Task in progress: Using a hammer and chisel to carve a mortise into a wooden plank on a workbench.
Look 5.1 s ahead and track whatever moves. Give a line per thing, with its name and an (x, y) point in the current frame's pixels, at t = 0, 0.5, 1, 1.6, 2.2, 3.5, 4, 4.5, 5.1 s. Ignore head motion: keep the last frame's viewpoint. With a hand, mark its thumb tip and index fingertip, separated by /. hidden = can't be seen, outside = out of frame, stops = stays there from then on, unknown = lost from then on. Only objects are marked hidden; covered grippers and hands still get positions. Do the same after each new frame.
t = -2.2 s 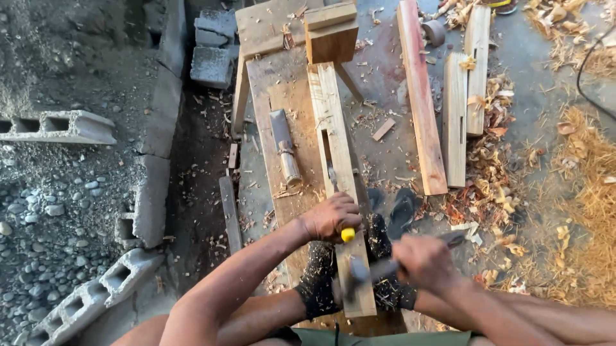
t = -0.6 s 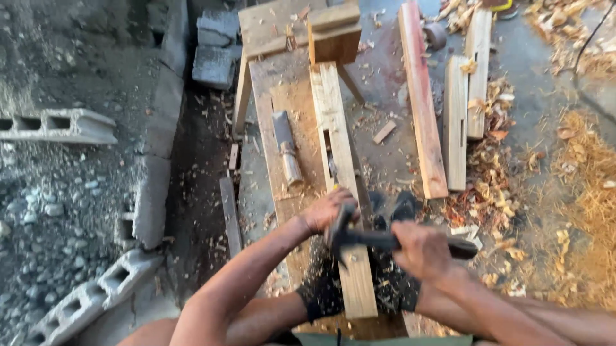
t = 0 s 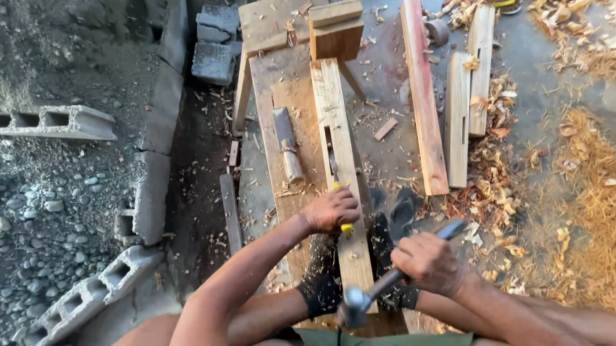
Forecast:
claw hammer with dark wooden handle: (395, 275) (394, 263) (389, 242) (386, 265) (383, 261) (433, 199) (408, 113) (359, 111) (356, 101)
yellow-handled chisel: (339, 195) (337, 190) (338, 181) (333, 140) (322, 145) (312, 136) (315, 140) stops
left hand: (346, 224)/(352, 218) (349, 217)/(352, 209) (351, 208)/(352, 202) (352, 142)/(349, 133) (331, 145)/(314, 140) (322, 100)/(312, 99) (324, 105)/(315, 103) (319, 113)/(309, 107) (325, 122)/(315, 118)
right hand: (395, 255)/(403, 254) (393, 245)/(402, 241) (385, 230)/(400, 232) (383, 287)/(390, 274) (373, 282)/(378, 269) (417, 223)/(422, 175) (401, 132)/(393, 74) (344, 120)/(326, 85) (345, 116)/(320, 84)

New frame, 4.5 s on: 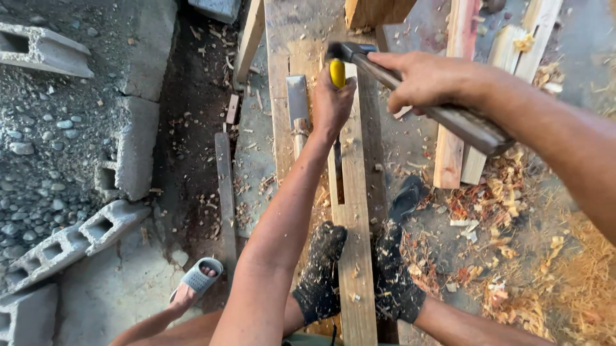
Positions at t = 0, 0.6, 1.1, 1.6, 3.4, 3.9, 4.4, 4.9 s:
claw hammer with dark wooden handle: (414, 94) (413, 79) (420, 108) (418, 131) hidden hidden (406, 102) (454, 50)
yellow-handled chisel: (337, 111) (337, 114) (340, 136) (357, 147) (342, 113) stops
left hand: (353, 76)/(340, 65) (357, 89)/(343, 79) (358, 112)/(349, 106) (361, 123)/(359, 130) (360, 75)/(350, 80) (362, 77)/(353, 80) (365, 84)/(356, 87) (366, 84)/(355, 87)
right hand: (393, 104)/(376, 46) (394, 98)/(368, 42) (402, 121)/(375, 73) (409, 156)/(390, 91) unknown

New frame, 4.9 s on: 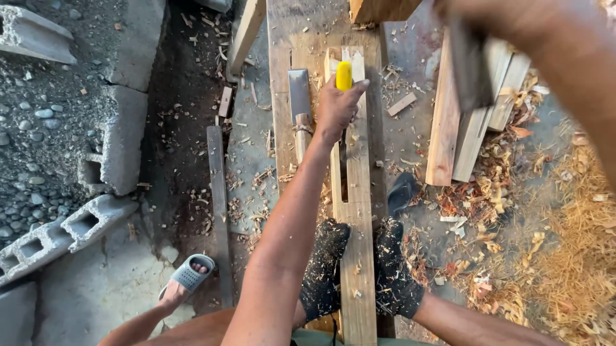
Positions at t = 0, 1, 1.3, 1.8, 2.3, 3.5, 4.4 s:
claw hammer with dark wooden handle: (467, 53) (481, 58) (454, 99) (466, 50) (444, 193) (572, 119) (437, 91)
yellow-handled chisel: (344, 110) (348, 123) (348, 121) (348, 115) (353, 140) (359, 100) (352, 112)
left hand: (368, 81)/(356, 84) (371, 99)/(360, 97) (374, 97)/(362, 98) (372, 93)/(360, 91) (378, 132)/(371, 136) (388, 73)/(376, 72) (376, 81)/(367, 81)
right hand: (397, 124)/(369, 66) (421, 97)/(399, 39) (418, 106)/(393, 52) (402, 127)/(377, 80) (425, 219)/(422, 143) (521, 114)/(551, 35) (426, 106)/(392, 50)

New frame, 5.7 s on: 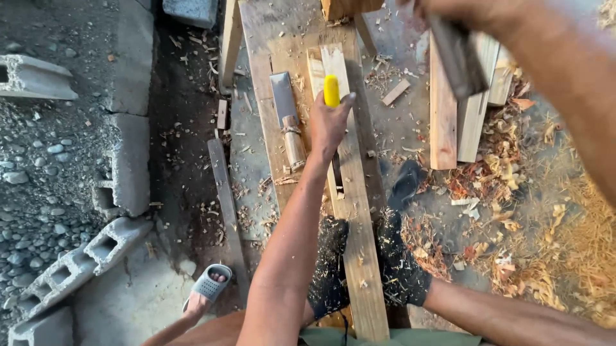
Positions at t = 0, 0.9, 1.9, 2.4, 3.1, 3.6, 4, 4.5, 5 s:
claw hammer with dark wooden handle: hidden (409, 284) (422, 303) (434, 257) (425, 256) (470, 283) (470, 293) (412, 252) (424, 269)
yellow-handled chisel: (334, 125) (337, 192) (349, 188) (360, 203) (345, 185) (390, 216) (329, 195) (338, 206) (344, 201)
left hand: (353, 95)/(338, 100) (351, 208)/(339, 169) (383, 177)/(363, 180) (393, 199)/(385, 181) (376, 161)/(372, 150) (426, 223)/(409, 212) (351, 176)/(340, 185) (357, 190)/(353, 182) (371, 184)/(361, 182)

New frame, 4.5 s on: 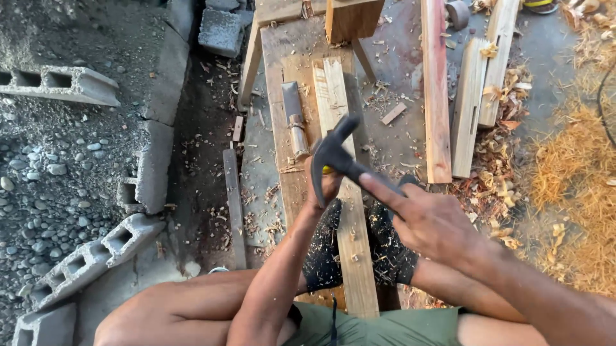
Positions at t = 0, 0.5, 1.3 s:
claw hammer with dark wooden handle: (380, 186) (385, 188) (438, 169)
yellow-handled chisel: (329, 176) (335, 175) (332, 113)
left hand: (345, 161)/(343, 156) (357, 159)/(350, 160) (347, 76)/(340, 90)
right hand: (397, 218)/(374, 174) (404, 207)/(381, 168) (427, 189)/(431, 127)

